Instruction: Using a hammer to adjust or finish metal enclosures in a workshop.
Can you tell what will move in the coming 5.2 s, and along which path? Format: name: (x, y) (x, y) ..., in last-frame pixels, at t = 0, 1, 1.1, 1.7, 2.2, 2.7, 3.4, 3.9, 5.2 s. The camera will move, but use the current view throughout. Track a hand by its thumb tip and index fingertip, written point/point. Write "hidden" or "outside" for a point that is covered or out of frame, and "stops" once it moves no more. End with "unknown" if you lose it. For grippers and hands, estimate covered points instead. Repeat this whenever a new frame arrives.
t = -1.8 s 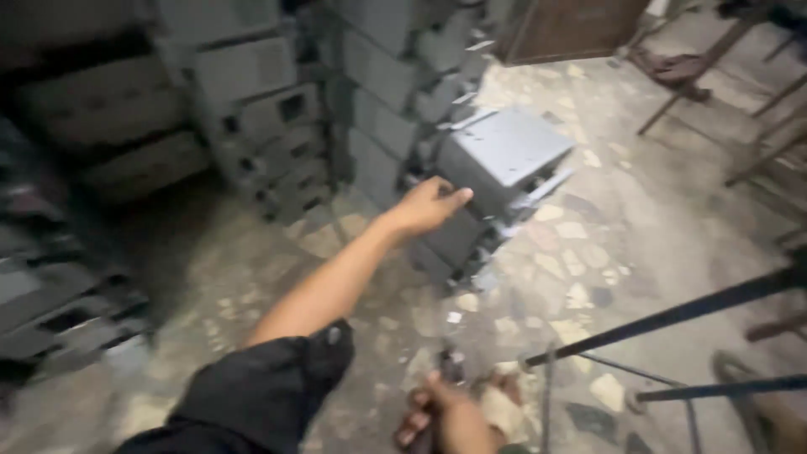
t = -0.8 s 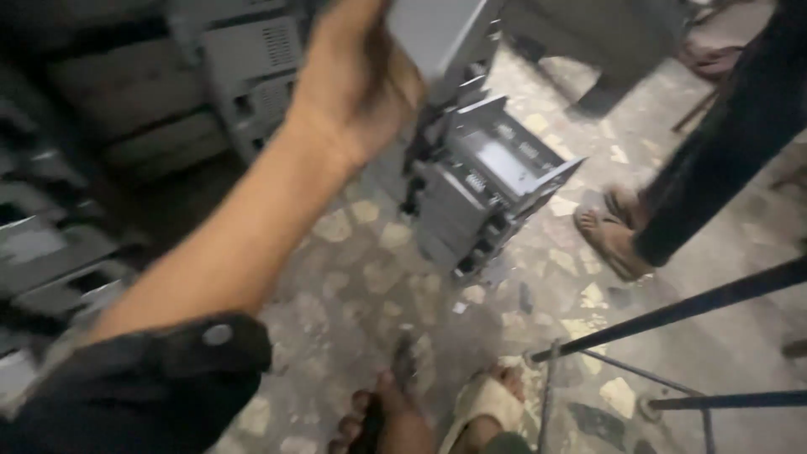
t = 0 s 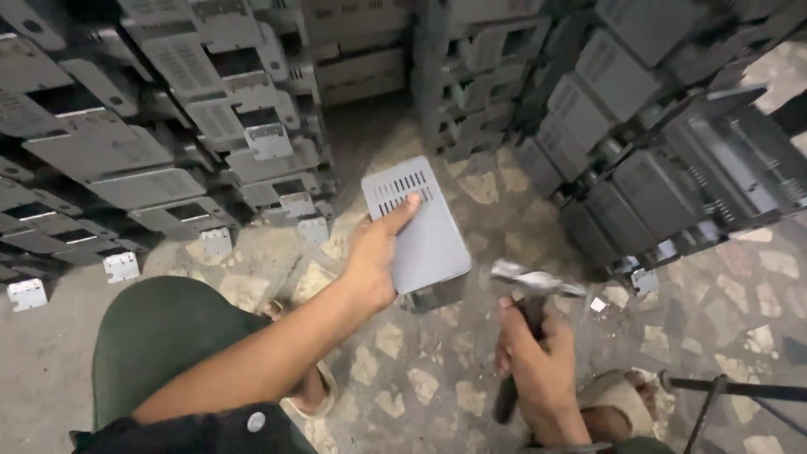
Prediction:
grey vented metal enclosure: (417, 230) (425, 204) (427, 200) (455, 194) (444, 198) (439, 202) (440, 201) (440, 192) (431, 191)
steel hammer with dark handle: (527, 325) (549, 299) (608, 297) (647, 315) (558, 308) (558, 297) (561, 291) (597, 295) (615, 326)
left hand: (416, 200)/(423, 202) (423, 173)/(434, 175) (422, 169)/(430, 172) (453, 161)/(466, 164) (446, 164)/(456, 165) (430, 160)/(451, 172) (430, 156)/(454, 165) (425, 148)/(453, 162) (415, 147)/(437, 156)
right hand: (506, 306)/(506, 321) (522, 281)/(523, 284) (579, 274)/(578, 274) (635, 278)/(614, 285) (527, 298)/(532, 298) (545, 289)/(563, 265) (539, 285)/(561, 309) (567, 268)/(555, 279) (575, 301)/(562, 308)

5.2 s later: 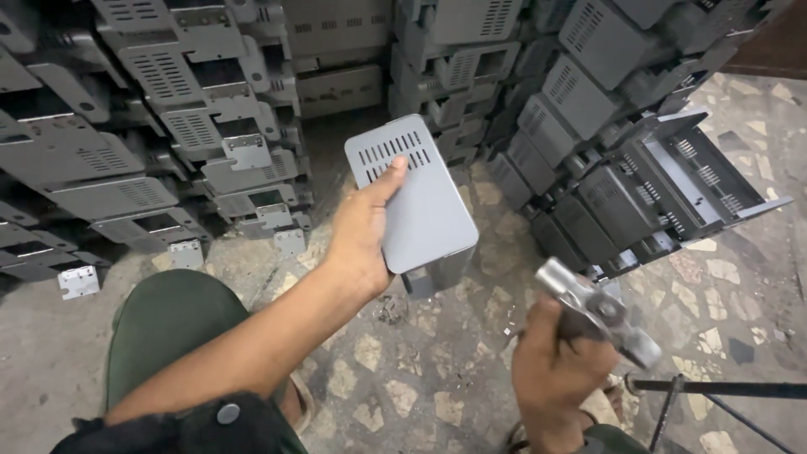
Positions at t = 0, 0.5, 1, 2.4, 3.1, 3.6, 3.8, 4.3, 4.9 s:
grey vented metal enclosure: (414, 199) (417, 204) (458, 238) (477, 282) (478, 293) (479, 295) (481, 294) (486, 301) (472, 299)
steel hammer with dark handle: (585, 323) (523, 297) (594, 295) (685, 307) (599, 306) (596, 303) (678, 320) (673, 302) (629, 305)
left hand: (398, 159)/(419, 167) (404, 165)/(424, 176) (465, 224)/(464, 216) (498, 290)/(495, 258) (494, 287)/(491, 265) (494, 280)/(490, 260) (499, 284)/(496, 265) (505, 305)/(499, 276) (490, 303)/(486, 273)
right hand: (548, 301)/(537, 309) (510, 284)/(521, 267) (577, 262)/(560, 263) (688, 263)/(651, 280) (579, 277)/(572, 287) (575, 281)/(568, 287) (699, 276)/(665, 285) (670, 257)/(644, 272) (603, 281)/(588, 285)

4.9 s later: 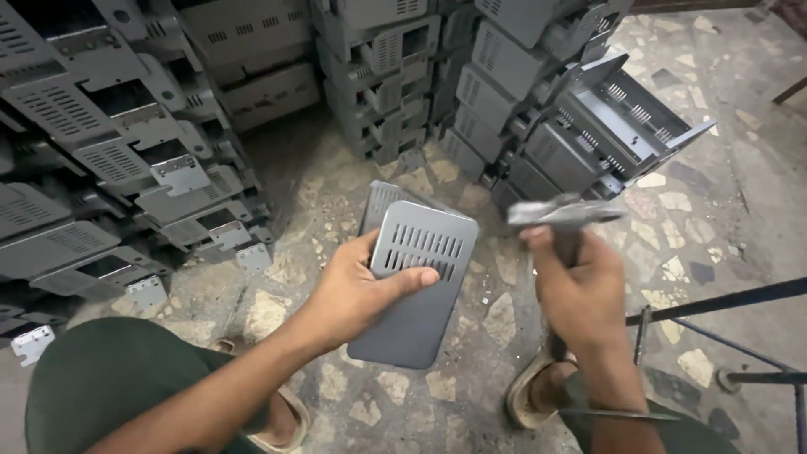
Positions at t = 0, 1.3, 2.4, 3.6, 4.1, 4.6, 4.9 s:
grey vented metal enclosure: (414, 280) (408, 298) (409, 289) (377, 327) (560, 184) (376, 198) (347, 221)
steel hammer with dark handle: (565, 252) (572, 260) (635, 287) (449, 307) (600, 266) (463, 343) (488, 299)
left hand: (430, 279)/(425, 251) (420, 292)/(425, 266) (415, 264)/(426, 250) (354, 281)/(376, 250) (404, 244)/(408, 256) (341, 152)/(360, 163) (311, 175)/(336, 178)
right hand: (538, 234)/(526, 241) (553, 229)/(526, 213) (597, 243)/(619, 222) (439, 330)/(427, 336) (624, 202)/(600, 194) (476, 281)/(465, 294) (476, 263)/(473, 283)

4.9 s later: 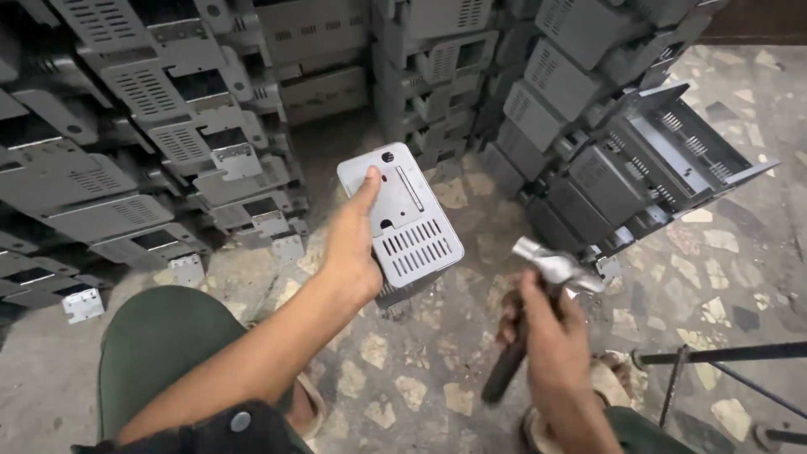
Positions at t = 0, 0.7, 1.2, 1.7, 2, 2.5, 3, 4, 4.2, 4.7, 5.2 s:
grey vented metal enclosure: (401, 221) (404, 213) (403, 209) (400, 210) (396, 212) (409, 202) (406, 199) (401, 199) (397, 204) (407, 197) (442, 245)
steel hammer with dark handle: (532, 315) (536, 287) (574, 278) (609, 297) (525, 279) (540, 289) (557, 282) (559, 306) (528, 269) (564, 290) (581, 242)
left hand: (375, 172)/(395, 178) (363, 162)/(399, 167) (365, 157)/(395, 164) (361, 161)/(390, 167) (355, 163)/(383, 167) (370, 153)/(401, 161) (370, 151)/(400, 161) (358, 150)/(390, 158) (360, 152)/(392, 162) (376, 145)/(402, 155) (449, 207)/(454, 209)
right hand: (524, 278)/(518, 297) (509, 271)/(512, 269) (533, 265)/(533, 260) (574, 263)/(571, 264) (496, 264)/(504, 275) (511, 267)/(513, 259) (520, 267)/(522, 265) (545, 274)/(548, 267) (507, 264)/(513, 244) (533, 274)/(536, 264) (544, 261)/(546, 276)

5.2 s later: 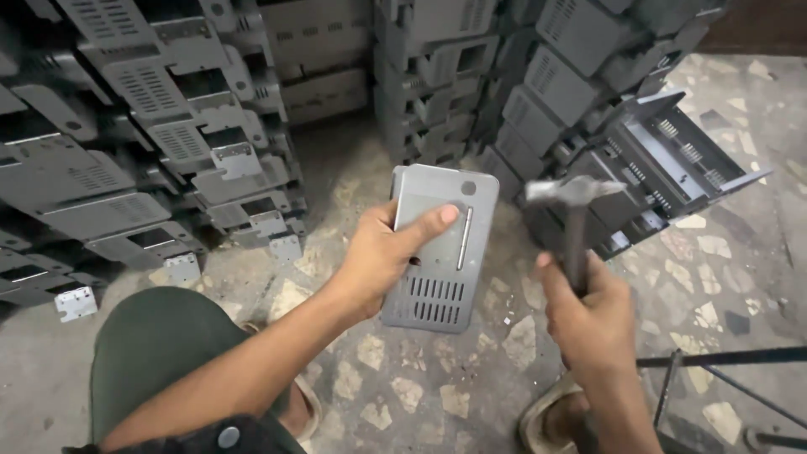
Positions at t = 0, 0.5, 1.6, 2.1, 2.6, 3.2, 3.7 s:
grey vented metal enclosure: (438, 248) (451, 263) (440, 267) (441, 269) (441, 270) (445, 278) (450, 278)
steel hammer with dark handle: (575, 246) (650, 257) (606, 259) (566, 258) (619, 253) (579, 262) (657, 272)
left hand: (444, 211)/(449, 213) (461, 235)/(463, 244) (443, 223)/(452, 228) (442, 228)/(448, 232) (453, 243)/(455, 248) (465, 262)/(467, 261) (456, 235)/(466, 242)
right hand: (539, 264)/(540, 280) (623, 238)/(623, 257) (556, 258)/(564, 279) (532, 266)/(543, 283) (573, 264)/(583, 273) (560, 275)/(577, 277) (604, 266)/(611, 277)

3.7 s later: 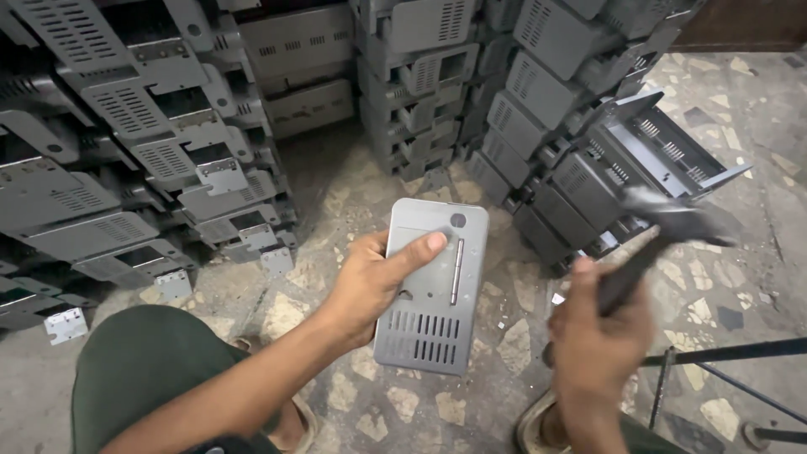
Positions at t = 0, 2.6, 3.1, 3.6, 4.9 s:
grey vented metal enclosure: (431, 285) outside hidden hidden hidden
grey vented metal enclosure: (661, 153) (661, 153) (661, 153) (661, 171) (407, 356)
steel hammer with dark handle: (630, 269) hidden (583, 312) (758, 431) (501, 354)
left hand: (434, 242)/(446, 248) outside (481, 144)/(500, 101) (690, 227)/(683, 204) (399, 369)/(390, 346)

